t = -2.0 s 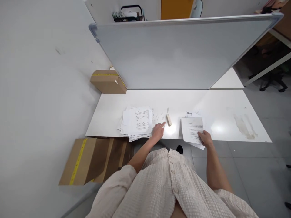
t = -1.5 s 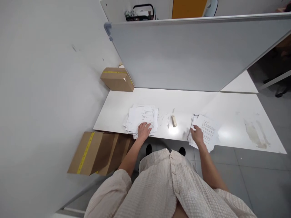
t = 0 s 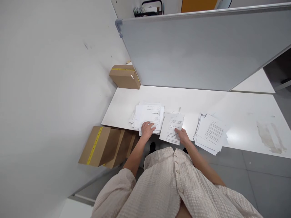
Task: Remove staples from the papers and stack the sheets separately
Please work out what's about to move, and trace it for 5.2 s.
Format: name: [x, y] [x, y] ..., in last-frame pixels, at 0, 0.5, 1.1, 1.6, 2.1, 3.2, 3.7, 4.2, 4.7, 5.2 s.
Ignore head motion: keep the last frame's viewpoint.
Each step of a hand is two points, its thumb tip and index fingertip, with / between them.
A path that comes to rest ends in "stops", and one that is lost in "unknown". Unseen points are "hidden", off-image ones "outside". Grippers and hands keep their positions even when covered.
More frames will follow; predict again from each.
printed sheet with bold heading: [151, 116] [158, 117] [173, 124] [179, 127] [178, 129] [180, 127] [180, 128] [186, 129] [196, 139] [194, 137]
left hand: [155, 127]/[154, 124] [160, 130]/[162, 128] [163, 125]/[161, 120] [171, 126]/[172, 123] [171, 125]/[172, 125] [170, 126]/[172, 125] [170, 123]/[172, 121] [176, 123]/[175, 125] [177, 129]/[180, 123] [176, 128]/[180, 122]
right hand: [175, 129]/[174, 127] [173, 123]/[170, 124] [178, 129]/[175, 126] [183, 130]/[182, 128] [182, 129]/[181, 128] [189, 129]/[186, 130] [187, 128]/[186, 129] [191, 134]/[190, 134] [200, 145]/[199, 145] [198, 142]/[198, 142]

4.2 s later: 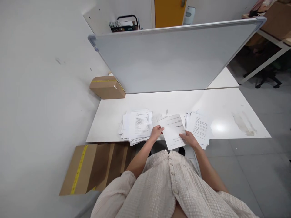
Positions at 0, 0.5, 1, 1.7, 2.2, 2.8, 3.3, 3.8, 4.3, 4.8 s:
printed sheet with bold heading: [173, 131] [185, 139] [183, 137] [182, 135] [187, 133] [198, 128] stops
printed text sheet: [140, 124] [140, 124] [140, 124] [140, 124] [140, 124] [141, 124] [142, 124] [148, 126] [167, 128] [167, 128]
left hand: [165, 127]/[165, 128] [167, 131]/[169, 125] [166, 131]/[170, 124] [166, 130]/[170, 125] [164, 131]/[170, 125] [147, 134]/[143, 128] [147, 134]/[145, 131] [150, 137]/[152, 137] [148, 133]/[146, 129] [141, 128]/[143, 128]
right hand: [180, 134]/[180, 134] [190, 143]/[190, 143] [188, 140]/[188, 141] [187, 138]/[187, 138] [193, 137]/[193, 137] [202, 128]/[207, 127] [171, 133]/[170, 128] [157, 130]/[155, 132] [170, 127]/[171, 129] [170, 127]/[169, 127]

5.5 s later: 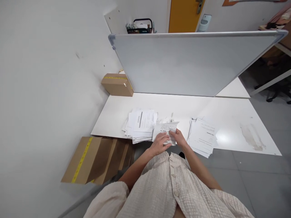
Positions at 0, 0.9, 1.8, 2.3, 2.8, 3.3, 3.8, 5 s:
densely printed sheet: [168, 131] [173, 131] [178, 129] [174, 133] [172, 135] [172, 135] [181, 140] [186, 139]
left hand: [168, 141]/[169, 139] [166, 132]/[166, 128] [164, 131]/[164, 131] [163, 132]/[166, 131] [160, 131]/[161, 129] [162, 130]/[162, 131] [168, 131]/[168, 133] [169, 132]/[175, 128]
right hand: [170, 131]/[169, 128] [176, 134]/[175, 131] [179, 131]/[178, 129] [183, 135]/[181, 131] [182, 136]/[180, 134] [182, 136]/[181, 135] [188, 145]/[186, 146] [187, 146]/[187, 147]

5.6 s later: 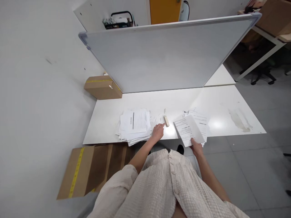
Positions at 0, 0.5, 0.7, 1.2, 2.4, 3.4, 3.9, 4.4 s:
densely printed sheet: [189, 130] [195, 125] stops
printed sheet with dark bar: [137, 121] [138, 121] [138, 121] [141, 124] [159, 127] [151, 129] hidden hidden
blank white sheet: hidden hidden hidden [129, 123] [130, 121] [135, 124] [154, 130] [161, 129]
left hand: [162, 129]/[164, 123] [145, 132]/[143, 127] [145, 131]/[144, 128] [147, 132]/[148, 132] [133, 130]/[136, 131] [143, 134]/[143, 135] [150, 133]/[146, 129] [155, 129]/[156, 128]
right hand: [191, 138]/[192, 138] [197, 137]/[197, 142] [183, 136]/[183, 140] [154, 127]/[152, 132] [164, 128]/[164, 130] [157, 128]/[158, 133] [158, 130]/[156, 128] [170, 130]/[168, 129]

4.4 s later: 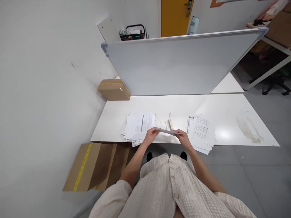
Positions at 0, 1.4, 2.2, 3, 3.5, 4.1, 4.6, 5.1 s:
blank white sheet: [166, 131] [171, 134] [172, 135] [187, 139] [186, 135] [189, 135] [205, 130] [204, 130]
left hand: [160, 131]/[161, 130] [161, 131]/[164, 132] [163, 130]/[163, 131] [167, 134]/[169, 130] [167, 133]/[172, 127] [167, 133]/[171, 127] [150, 132]/[148, 127] [149, 135]/[146, 129]
right hand: [174, 133]/[172, 133] [183, 134]/[183, 127] [183, 140]/[182, 141] [191, 149]/[192, 150] [188, 145]/[189, 146] [192, 145]/[193, 145] [200, 142]/[201, 146] [175, 136]/[175, 139]

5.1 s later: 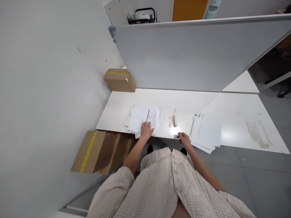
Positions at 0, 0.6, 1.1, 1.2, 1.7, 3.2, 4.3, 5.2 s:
white sheet with dark stripe on one side: [148, 117] [156, 127] [172, 128] [172, 129] [171, 129] hidden hidden hidden
white sheet with faint form: hidden [144, 115] [146, 118] [146, 118] [146, 118] [168, 126] [175, 128] [174, 128]
left hand: [152, 129]/[150, 123] [149, 126]/[149, 124] [153, 131]/[149, 125] [153, 131]/[150, 124] [150, 127]/[151, 128] [163, 127]/[161, 122] [169, 125]/[169, 125] [168, 128]/[170, 127]
right hand: [178, 133]/[178, 135] [166, 127]/[163, 130] [174, 128]/[174, 127] [174, 128]/[174, 128] [173, 129]/[173, 129] [175, 132]/[173, 130] [180, 129]/[179, 128] [185, 130]/[182, 130]

